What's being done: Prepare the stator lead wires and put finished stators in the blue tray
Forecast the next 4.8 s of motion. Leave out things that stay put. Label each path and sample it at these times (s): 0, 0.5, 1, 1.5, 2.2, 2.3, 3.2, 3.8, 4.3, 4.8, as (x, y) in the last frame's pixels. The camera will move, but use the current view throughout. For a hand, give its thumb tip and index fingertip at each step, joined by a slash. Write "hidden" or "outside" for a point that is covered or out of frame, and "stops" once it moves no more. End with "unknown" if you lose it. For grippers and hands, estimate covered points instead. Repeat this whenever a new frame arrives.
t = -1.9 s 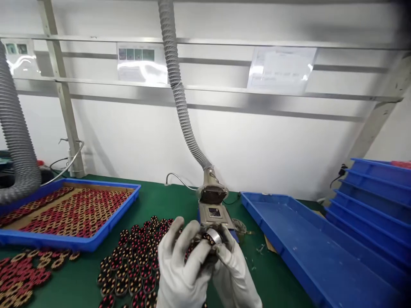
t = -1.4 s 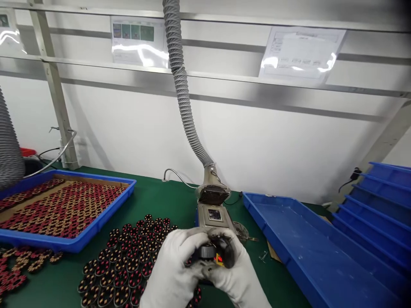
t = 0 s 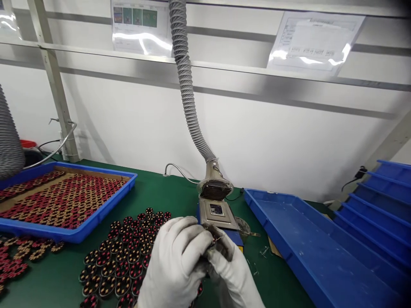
stator with copper windings: (211, 246) (205, 250) (210, 246) (202, 250) (203, 252) (206, 246) (203, 258) (206, 256) (210, 258) (215, 244)
left hand: (203, 252)/(212, 236) (186, 235)/(196, 232) (189, 244)/(197, 232) (183, 236)/(191, 231) (189, 241)/(197, 239) (184, 236)/(191, 230) (183, 245)/(190, 242) (175, 239)/(182, 232) (177, 234)/(184, 236) (184, 244)/(193, 243)
right hand: (213, 249)/(212, 226) (213, 251)/(204, 231) (218, 248)/(208, 233) (208, 253)/(199, 234) (212, 252)/(205, 234) (217, 249)/(206, 236) (220, 257)/(212, 238) (219, 261)/(210, 238) (223, 266)/(212, 237) (209, 257)/(220, 234)

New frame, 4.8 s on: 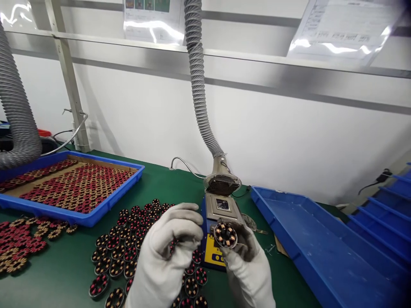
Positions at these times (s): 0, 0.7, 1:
stator with copper windings: (225, 236) (219, 246) (217, 247)
left hand: (196, 233)/(205, 233) (210, 228)/(207, 221) (210, 227)/(207, 213)
right hand: (219, 248)/(231, 227) (211, 249)/(231, 252) (208, 252)/(228, 250)

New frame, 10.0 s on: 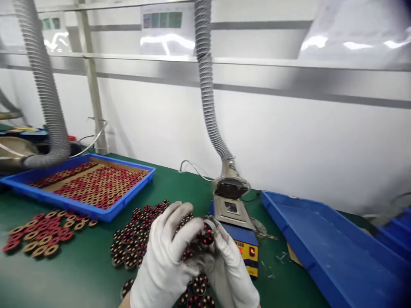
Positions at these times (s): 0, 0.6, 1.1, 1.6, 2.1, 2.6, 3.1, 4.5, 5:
stator with red windings: (204, 235) (232, 239) (236, 253) (231, 245) (222, 239) (226, 235) (218, 237) (223, 243) (225, 244)
left hand: (195, 246)/(198, 221) (226, 244)/(237, 228) (234, 258)/(238, 241) (222, 247)/(231, 232) (209, 233)/(219, 232) (203, 224)/(212, 221) (199, 224)/(206, 214) (197, 224)/(204, 217) (197, 225)/(203, 218)
right hand: (215, 232)/(209, 218) (240, 244)/(239, 227) (261, 238)/(251, 234) (256, 235)/(257, 224) (227, 236)/(221, 223) (236, 235)/(224, 225) (224, 236)/(217, 225) (232, 241)/(221, 230) (237, 244)/(225, 228)

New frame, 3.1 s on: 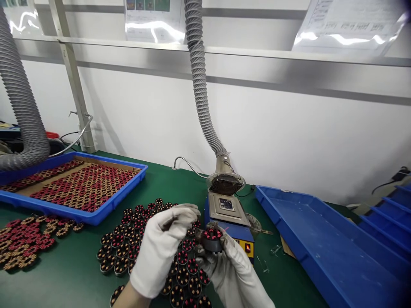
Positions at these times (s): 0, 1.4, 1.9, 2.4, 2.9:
stator with red windings: (213, 239) (217, 245) (220, 248) (222, 242) (221, 246)
left hand: (192, 226)/(199, 215) (189, 227)/(197, 219) (188, 228)/(195, 220) (205, 234)/(206, 212) (210, 233)/(209, 218)
right hand: (219, 238)/(211, 225) (228, 243)/(215, 230) (233, 247)/(219, 229) (214, 248)/(234, 236) (212, 251)/(228, 249)

